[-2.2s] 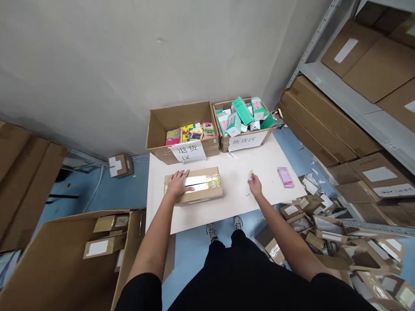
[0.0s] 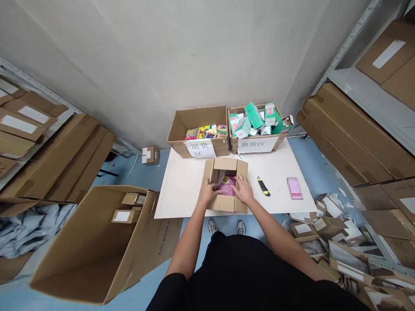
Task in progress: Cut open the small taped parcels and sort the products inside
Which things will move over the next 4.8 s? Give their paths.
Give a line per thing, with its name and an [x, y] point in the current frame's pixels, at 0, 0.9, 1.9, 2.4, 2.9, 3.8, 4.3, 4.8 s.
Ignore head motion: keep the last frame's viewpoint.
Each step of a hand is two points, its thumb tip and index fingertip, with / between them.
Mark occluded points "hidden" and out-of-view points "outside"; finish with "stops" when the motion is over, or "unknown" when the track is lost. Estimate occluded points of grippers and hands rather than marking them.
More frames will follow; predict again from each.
larger taped cardboard box: [226, 185] [198, 182] [177, 175] [179, 176] [175, 176] [167, 178] [161, 179] [161, 181]
purple picture book: [226, 186] [226, 186] [176, 178] [176, 176] [177, 174] [204, 178] [217, 181] [223, 186]
left hand: [221, 192]/[217, 184] [199, 211]/[193, 192] [175, 201]/[173, 198] [176, 201]/[175, 198] unknown
right hand: [233, 186]/[234, 177] [210, 181]/[209, 167] [176, 194]/[170, 183] unknown

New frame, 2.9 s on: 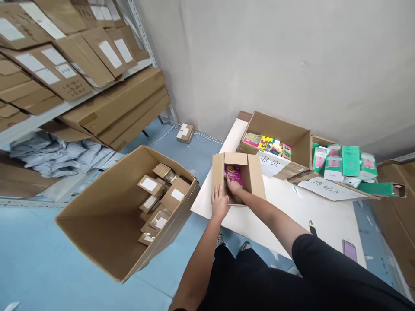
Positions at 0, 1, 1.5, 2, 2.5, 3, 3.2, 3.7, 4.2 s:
larger taped cardboard box: [234, 178] [226, 176] [229, 179] stops
purple picture book: [233, 175] [252, 192] [260, 199] [263, 208] [273, 207] [297, 200] [302, 198] [313, 182] [298, 190]

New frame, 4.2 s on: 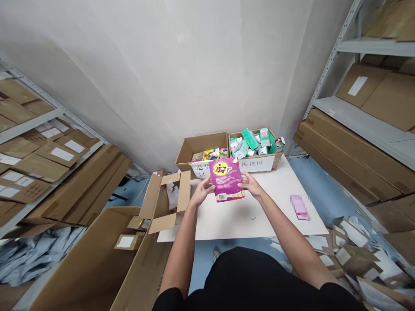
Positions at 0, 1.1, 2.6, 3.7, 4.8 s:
larger taped cardboard box: [168, 200] [168, 200] [168, 200] [168, 200] [282, 217]
purple picture book: [227, 179] [229, 178] [207, 153] stops
left hand: [216, 186]/[213, 172] [219, 187]/[217, 175] [169, 161]/[177, 151] [167, 226]/[165, 214] [252, 243]/[254, 242]
right hand: [237, 185]/[237, 175] [238, 183]/[239, 172] [215, 166]/[217, 161] [174, 225]/[175, 213] [274, 263]/[274, 261]

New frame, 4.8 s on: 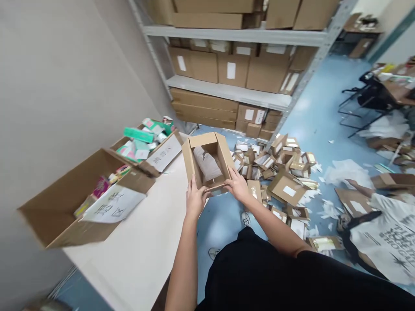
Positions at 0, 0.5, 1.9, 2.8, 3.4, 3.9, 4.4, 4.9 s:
larger taped cardboard box: [208, 162] [278, 147] hidden hidden hidden hidden hidden hidden
left hand: [209, 193]/[209, 192] [269, 165]/[269, 162] [130, 269]/[117, 262] outside outside outside outside outside
right hand: [226, 187]/[225, 186] [283, 168]/[283, 165] [143, 230]/[126, 224] outside outside outside outside outside

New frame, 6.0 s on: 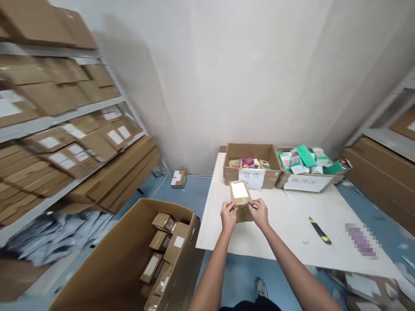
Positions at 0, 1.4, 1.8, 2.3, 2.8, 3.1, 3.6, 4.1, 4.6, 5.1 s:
black and yellow utility knife: [320, 231] [320, 231] [320, 231] [315, 226] [309, 228] [284, 210] [274, 207] [287, 225] [297, 223] [294, 210]
small taped parcel with white label: [241, 200] [269, 212] [270, 203] [266, 208] [268, 212] [271, 211] stops
left hand: [235, 209]/[235, 202] [259, 202]/[266, 181] [267, 201]/[269, 190] [265, 215]/[263, 197] [271, 221]/[265, 201] [273, 222]/[267, 201] [275, 224]/[269, 202] [275, 223]/[269, 203] [275, 222]/[269, 203] [276, 213]/[269, 208]
right hand: [248, 204]/[246, 204] [277, 231]/[277, 221] [279, 222]/[276, 211] [319, 226]/[317, 216] [314, 228]/[314, 219] [289, 208]/[286, 200] [276, 206]/[271, 199] [286, 228]/[281, 222] [292, 220]/[298, 215] [294, 202]/[294, 204]

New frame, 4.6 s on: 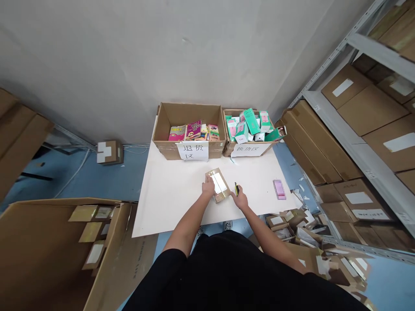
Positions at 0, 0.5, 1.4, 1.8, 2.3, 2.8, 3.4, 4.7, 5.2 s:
black and yellow utility knife: [237, 191] [243, 178] [247, 192] [247, 195] [231, 171] [236, 179] [242, 188] [243, 198] [241, 181]
left hand: [218, 197]/[214, 178] [218, 189]/[213, 183] [219, 191]/[217, 181] [216, 187]/[215, 178] [212, 195]/[214, 195] [218, 190]/[216, 180] [217, 190]/[215, 181] [215, 188]/[214, 180] [216, 196]/[211, 188]
right hand: [232, 193]/[238, 186] [236, 175]/[237, 175] [236, 190]/[239, 194] [238, 189]/[238, 193] [223, 174]/[228, 173] unknown

